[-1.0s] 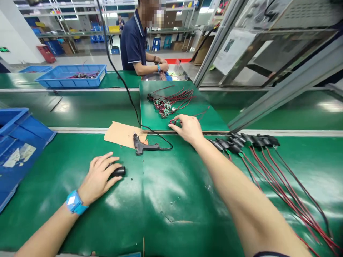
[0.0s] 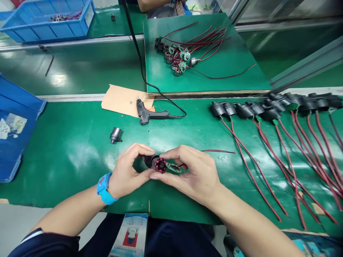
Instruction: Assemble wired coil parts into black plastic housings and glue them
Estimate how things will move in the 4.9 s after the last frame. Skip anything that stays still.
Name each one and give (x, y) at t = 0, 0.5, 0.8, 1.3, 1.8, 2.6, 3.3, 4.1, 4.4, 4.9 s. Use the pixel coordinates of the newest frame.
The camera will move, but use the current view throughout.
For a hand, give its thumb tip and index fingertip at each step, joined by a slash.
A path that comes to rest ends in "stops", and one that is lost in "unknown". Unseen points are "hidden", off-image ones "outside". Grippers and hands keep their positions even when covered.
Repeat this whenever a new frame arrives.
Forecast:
black plastic housing: (151, 161) (155, 164) (170, 167) (174, 166) (168, 159) (155, 145) hidden hidden hidden hidden
coil with green circuit board and red-black wires: (162, 165) (160, 166) (161, 167) (161, 167) (158, 160) (151, 154) (142, 159) (140, 150) stops
black hot glue gun: (147, 114) (147, 114) (147, 114) (147, 114) (147, 114) (147, 114) (145, 113) (197, 160) (193, 163) (190, 163)
left hand: (159, 171)/(154, 156) (160, 176)/(164, 159) (164, 180)/(160, 165) (163, 180)/(162, 167) (159, 168)/(161, 155) (157, 163)/(153, 146) (148, 161)/(144, 151) (144, 153)/(141, 144) stops
right hand: (152, 173)/(162, 162) (156, 177)/(162, 161) (169, 166)/(163, 162) (170, 160)/(162, 159) (170, 163)/(160, 153) (158, 155)/(161, 157) (164, 117)/(154, 108) (182, 142)/(191, 130) (184, 141)/(183, 139) (185, 144)/(178, 137)

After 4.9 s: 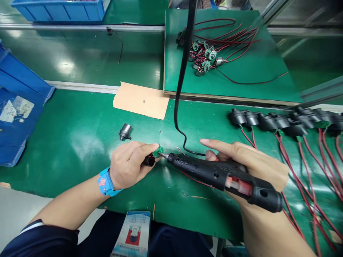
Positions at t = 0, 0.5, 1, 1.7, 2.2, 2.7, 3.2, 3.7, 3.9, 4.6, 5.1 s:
black plastic housing: (149, 160) (149, 159) (146, 160) (151, 158) (153, 158) (155, 160) (158, 158) (156, 159) (156, 159) (160, 156) (156, 160)
coil with green circuit board and red-black wires: (155, 153) (154, 153) (154, 155) (159, 154) (160, 156) (159, 159) (160, 158) (157, 160) (156, 159) (160, 159) (152, 158)
black hot glue gun: (214, 175) (212, 173) (160, 114) stops
left hand: (158, 156)/(158, 147) (157, 156)/(156, 146) (158, 158)/(156, 148) (159, 166)/(166, 146) (163, 167)/(160, 147) (164, 164)/(169, 151) (164, 160)/(170, 156) (161, 161)/(166, 156) (162, 162)/(165, 155) (166, 165)/(168, 148) (162, 165)/(169, 160)
right hand: (207, 152)/(201, 143) (213, 158)/(201, 143) (168, 120)/(167, 106) (173, 158)/(169, 155) (184, 160)/(175, 158) (181, 174)/(170, 164) (179, 172)/(165, 165) (170, 169)/(166, 169) (168, 169)/(166, 163) (166, 164)/(164, 155) (188, 176)/(192, 182)

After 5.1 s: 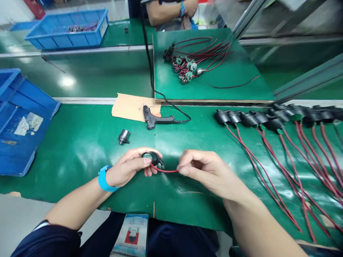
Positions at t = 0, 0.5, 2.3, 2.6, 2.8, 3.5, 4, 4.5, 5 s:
black plastic housing: (152, 159) (207, 226) hidden hidden hidden hidden hidden hidden hidden
coil with green circuit board and red-black wires: (148, 158) (206, 224) hidden hidden hidden hidden hidden hidden hidden
coil with green circuit board and red-black wires: hidden hidden hidden hidden hidden (191, 73) (190, 92) (167, 155) (172, 165)
left hand: (154, 160)/(162, 157) outside/(233, 256) unknown
right hand: (176, 168)/(182, 175) outside/(219, 209) unknown

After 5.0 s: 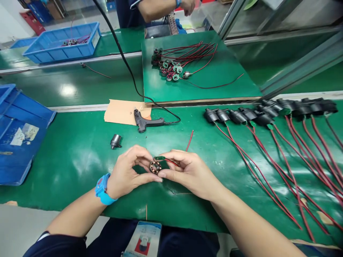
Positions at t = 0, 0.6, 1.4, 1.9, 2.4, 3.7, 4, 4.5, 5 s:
black plastic housing: (116, 141) (115, 140) (150, 160) (147, 158) (151, 159) (142, 159) (140, 165) (127, 164) (126, 158)
coil with green circuit board and red-black wires: (156, 166) (160, 158) (156, 162) (150, 159) (154, 159) (148, 156) (148, 161) (143, 161) (139, 154)
left hand: (161, 180)/(151, 160) (121, 136)/(116, 135) (154, 167)/(152, 156) (153, 163)/(148, 152) (158, 166)/(154, 155) (153, 161)/(149, 148) (148, 162)/(148, 154) (146, 166)/(143, 156) (141, 158)/(139, 149)
right hand: (157, 172)/(155, 164) (160, 163)/(160, 154) (157, 167)/(156, 156) (153, 169)/(153, 150) (167, 166)/(157, 145) (160, 159)/(160, 159) (156, 165)/(156, 165) (148, 171)/(152, 168) (155, 130)/(149, 117)

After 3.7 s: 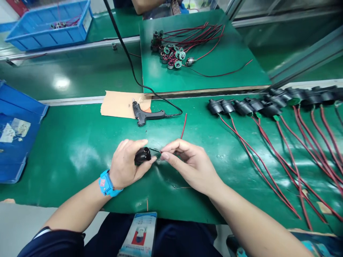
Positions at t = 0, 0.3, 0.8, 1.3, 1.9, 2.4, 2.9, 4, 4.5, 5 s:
black plastic housing: (142, 156) (140, 161) (126, 161) (125, 155) (128, 151) (128, 155) (128, 155) (128, 158) (137, 158) (136, 161)
coil with green circuit board and red-black wires: (148, 152) (149, 156) (143, 157) (138, 150) (138, 145) (138, 146) (138, 146) (142, 152) (148, 155) (145, 158)
black hot glue gun: (143, 115) (143, 115) (143, 115) (142, 117) (196, 135) (183, 154) (181, 152) (142, 114) stops
left hand: (153, 157)/(150, 143) (148, 158)/(149, 150) (146, 163)/(143, 152) (141, 154)/(138, 145) (137, 150)/(136, 142) (136, 149)/(135, 142) (136, 149)/(135, 142) (144, 158)/(141, 146) (145, 165)/(147, 160) (150, 164)/(140, 152)
right hand: (162, 155)/(162, 155) (157, 161)/(157, 160) (149, 168)/(153, 164) (155, 123)/(148, 110) (173, 139)/(185, 121) (182, 137)/(172, 129) (182, 142)/(174, 132) (151, 157)/(148, 155) (157, 157)/(153, 157) (157, 160)/(150, 159)

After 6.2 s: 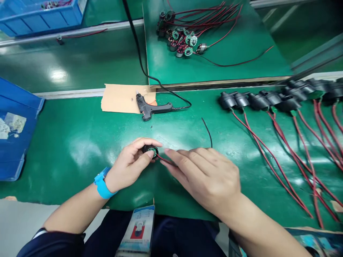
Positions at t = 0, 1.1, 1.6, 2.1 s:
black plastic housing: (150, 151) (148, 156) (208, 200) outside
coil with green circuit board and red-black wires: (152, 152) (147, 157) (193, 190) outside
left hand: (154, 151)/(160, 146) (152, 154)/(150, 141) (222, 206)/(204, 177) unknown
right hand: (167, 160)/(165, 154) (196, 187)/(184, 190) (231, 205)/(219, 203) outside

